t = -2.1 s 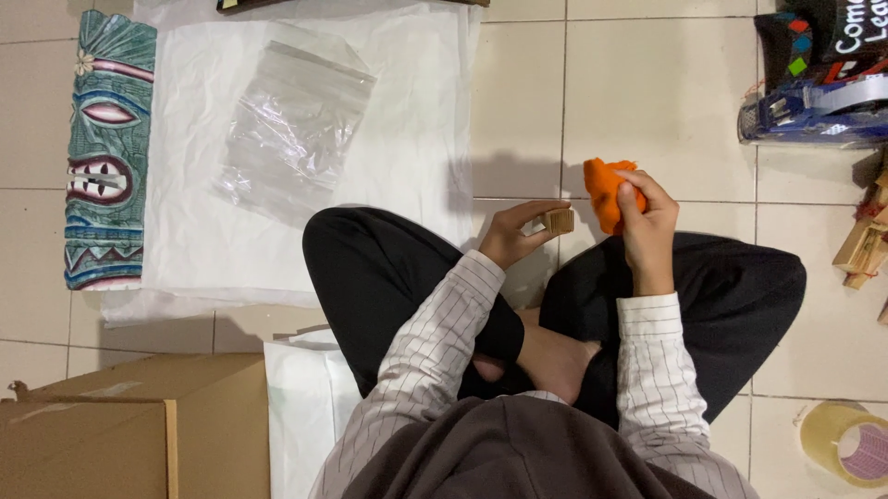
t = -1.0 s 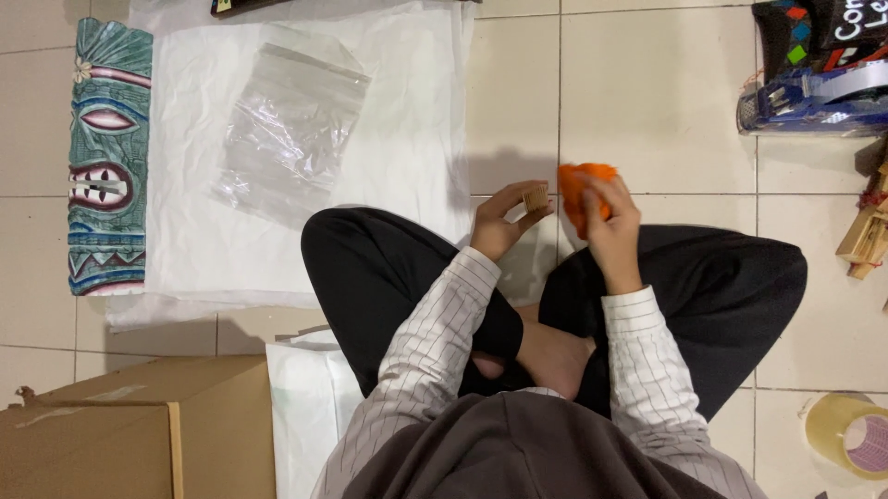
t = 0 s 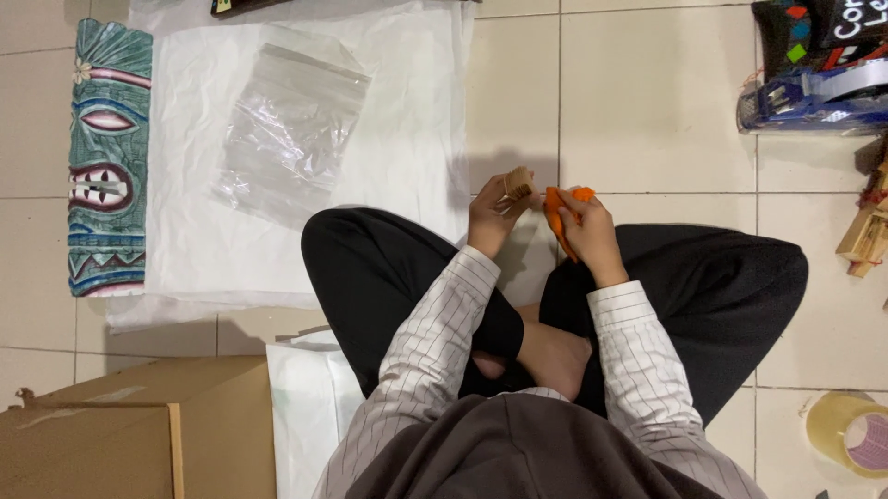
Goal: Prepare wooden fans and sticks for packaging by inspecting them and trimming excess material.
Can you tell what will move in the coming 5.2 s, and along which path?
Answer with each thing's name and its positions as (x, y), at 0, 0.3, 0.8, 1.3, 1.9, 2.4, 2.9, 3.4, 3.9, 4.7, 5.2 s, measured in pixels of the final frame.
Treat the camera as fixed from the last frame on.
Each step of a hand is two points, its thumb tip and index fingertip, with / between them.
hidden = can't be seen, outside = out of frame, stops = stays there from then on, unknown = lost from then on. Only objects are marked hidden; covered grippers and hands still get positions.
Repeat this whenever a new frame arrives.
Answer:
folded wooden fan: (516, 187) (513, 184) (504, 182) (503, 188) (475, 176) (490, 189) (474, 184) (526, 199) (547, 196) (523, 193) (510, 200)
orange cloth: (561, 215) (559, 212) (564, 227) (561, 250) (553, 212) (538, 202) (538, 214) (567, 197) (580, 202) (585, 199) (590, 189)
left hand: (535, 194)/(522, 173) (519, 185)/(506, 169) (479, 168)/(485, 157) (490, 199)/(498, 160) (469, 164)/(471, 154) (486, 166)/(484, 166) (467, 163)/(465, 165) (549, 194)/(535, 176) (551, 212)/(542, 186) (533, 196)/(529, 179) (519, 176)/(521, 176)
right hand: (560, 208)/(559, 190) (557, 212)/(557, 196) (553, 201)/(551, 196) (545, 204)/(534, 219) (554, 190)/(552, 180) (538, 206)/(526, 195) (534, 221)/(522, 213) (564, 186)/(568, 167) (590, 186)/(588, 173) (577, 203)/(568, 192) (580, 184)/(589, 163)

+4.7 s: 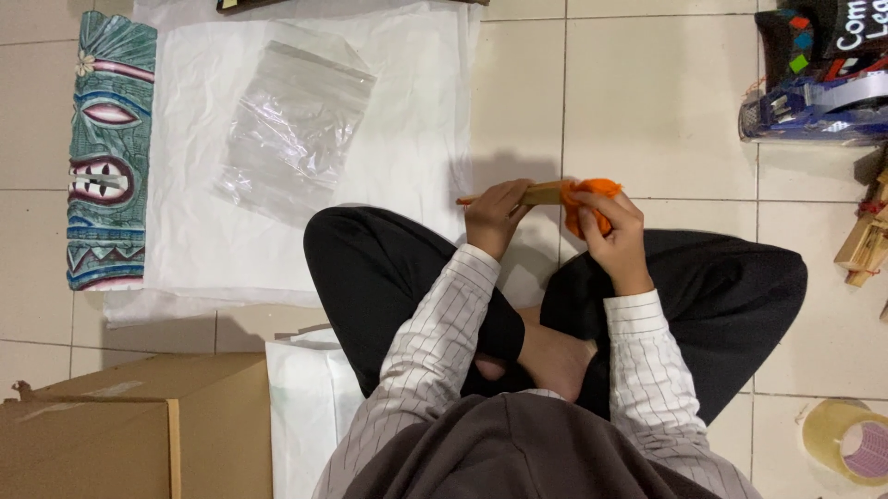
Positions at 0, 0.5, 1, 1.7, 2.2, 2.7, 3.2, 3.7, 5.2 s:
folded wooden fan: (524, 195) (512, 202) (504, 193) (508, 219) (500, 222) (501, 228) (523, 245) (515, 238) (500, 225)
orange cloth: (587, 202) (592, 193) (544, 218) (546, 251) (537, 257) (557, 244) (524, 192) (522, 209) (574, 253)
left hand: (535, 199)/(532, 182) (522, 178)/(523, 179) (486, 170)/(499, 161) (437, 173)/(493, 156) (441, 171)/(475, 180) (431, 175)/(473, 178) (483, 167)/(529, 175) (460, 173)/(514, 173) (419, 191)/(453, 183)
right hand: (578, 207)/(570, 195) (582, 188)/(592, 167) (517, 226)/(524, 203) (524, 269)/(526, 270) (512, 266)/(516, 272) (529, 258)/(526, 238) (522, 204)/(509, 190) (516, 220)/(504, 210) (563, 277)/(551, 274)

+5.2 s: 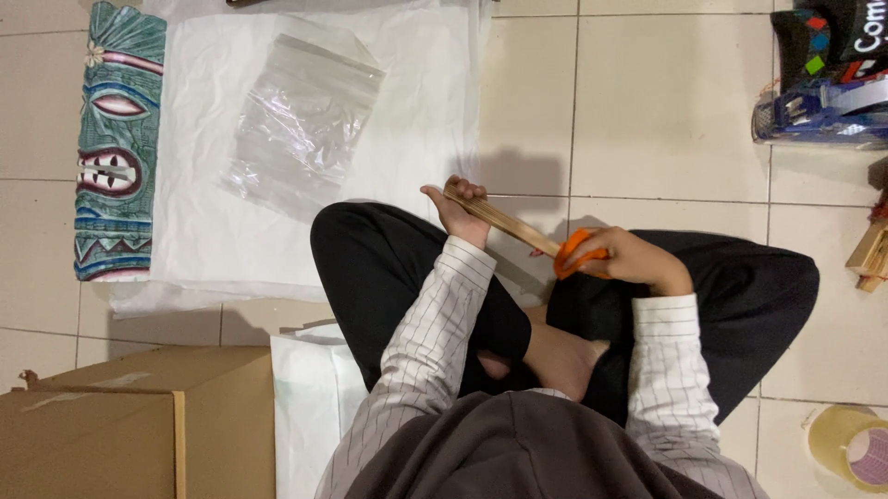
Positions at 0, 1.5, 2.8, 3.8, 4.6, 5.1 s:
folded wooden fan: (502, 222) (506, 217) (492, 206) (475, 207) (472, 203) (485, 208)
orange cloth: (576, 251) (582, 182) (519, 216) (544, 221) (558, 226) (534, 245)
left hand: (420, 187)/(455, 180) (449, 165)/(502, 175) (436, 167)/(490, 168) (401, 189)/(440, 172) (396, 182)/(441, 168) (414, 172)/(462, 165)
right hand: (565, 275)/(553, 272) (580, 187)/(595, 155) (528, 222)/(499, 226) (541, 233)/(528, 231) (554, 206)/(555, 201) (514, 229)/(515, 250)

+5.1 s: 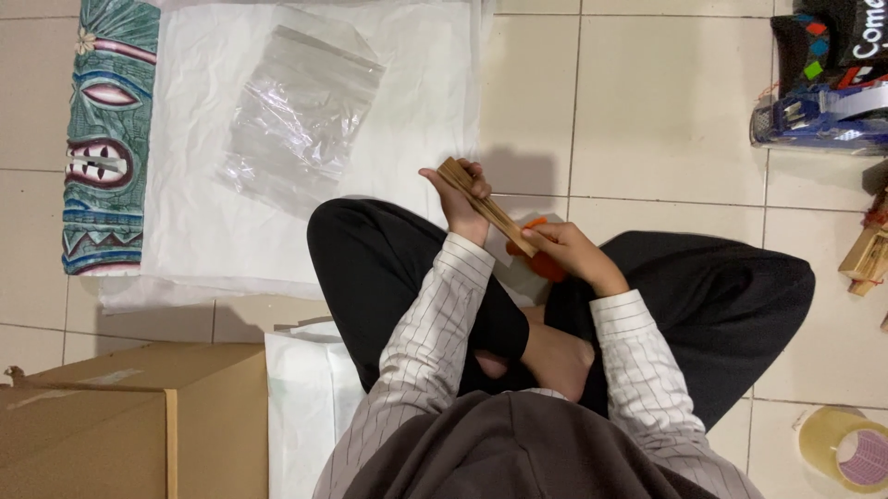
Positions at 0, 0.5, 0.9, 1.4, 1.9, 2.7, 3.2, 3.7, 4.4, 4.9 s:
folded wooden fan: (488, 208) (489, 202) (490, 199) (509, 209) (529, 223) (513, 198) (518, 192) (544, 199) (535, 219) (533, 206)
orange cloth: (537, 245) (529, 222) (585, 210) (536, 213) (536, 196) (564, 204) (553, 223) (572, 210) (584, 182) (581, 188)
left hand: (418, 170)/(466, 164) (414, 178)/(453, 165) (427, 166)/(461, 157) (478, 156)/(506, 159) (502, 162)/(528, 160) (461, 162)/(479, 158) (498, 160)/(504, 147) (562, 196)/(561, 174) (545, 186)/(553, 180) (538, 177)/(545, 167)
right hand: (517, 229)/(518, 251) (509, 248)/(517, 210) (568, 206)/(572, 192) (525, 219)/(522, 206) (531, 206)/(519, 199) (543, 221)/(548, 198) (543, 209)/(545, 191) (562, 200)/(566, 186) (573, 193)/(568, 178) (565, 193)/(562, 181)

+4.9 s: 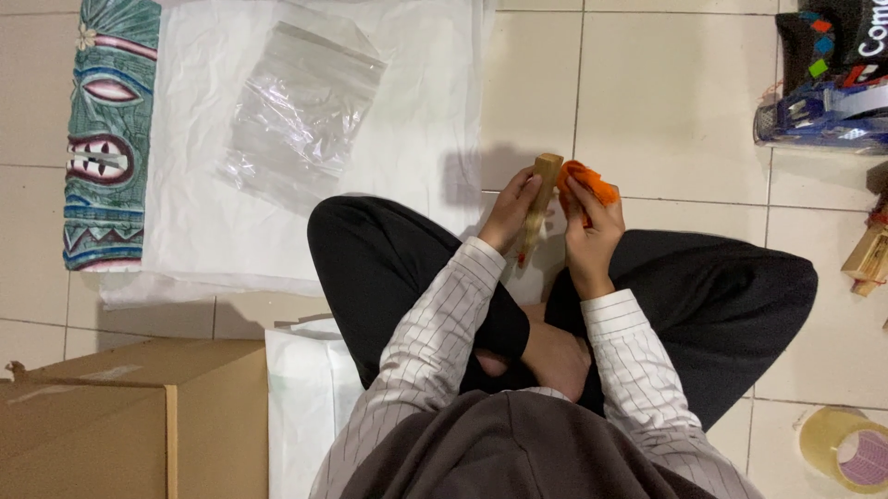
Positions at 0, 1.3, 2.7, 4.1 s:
folded wooden fan: (537, 205) (480, 180) (495, 190) (534, 207)
orange cloth: (586, 187) (563, 225) (544, 226) (571, 202)
left hand: (542, 176)/(549, 166) (441, 160)/(451, 155) (479, 155)/(492, 148) (536, 173)/(541, 167)
right hand: (570, 192)/(567, 180) (573, 229)/(557, 224) (531, 229)/(528, 216) (562, 197)/(567, 183)

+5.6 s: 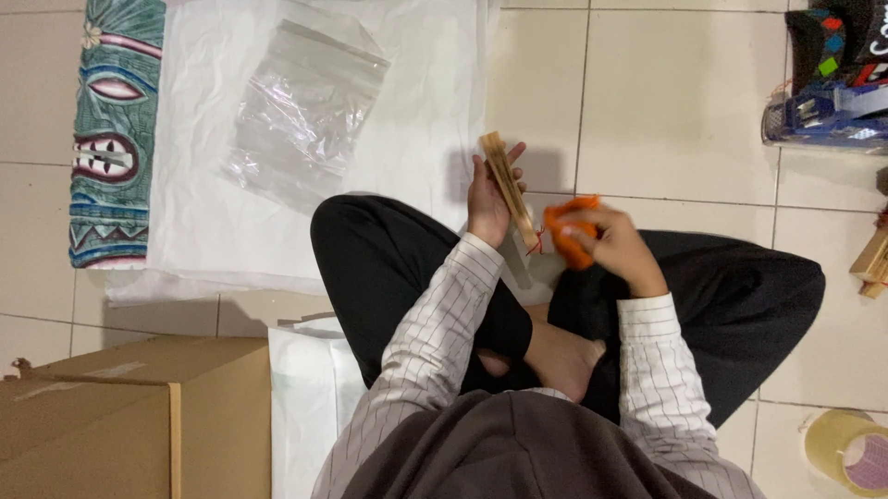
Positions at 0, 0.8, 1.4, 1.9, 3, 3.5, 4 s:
folded wooden fan: (509, 190) (538, 223) (542, 215) (548, 200) (530, 218) (532, 222) (537, 226)
orange cloth: (570, 227) (598, 188) (591, 180) (582, 184) (566, 199) (572, 179) (546, 178)
left hand: (475, 155)/(503, 143) (562, 194)/(569, 190) (567, 193)/(568, 199) (569, 194)/(568, 183) (534, 163)/(547, 172) (541, 169)/(554, 175) (534, 177)/(547, 178)
right hand: (563, 233)/(557, 219) (613, 179)/(626, 161) (626, 169)/(644, 152) (590, 182)/(587, 174) (562, 197)/(581, 167) (574, 192)/(579, 167) (557, 202)/(544, 175)

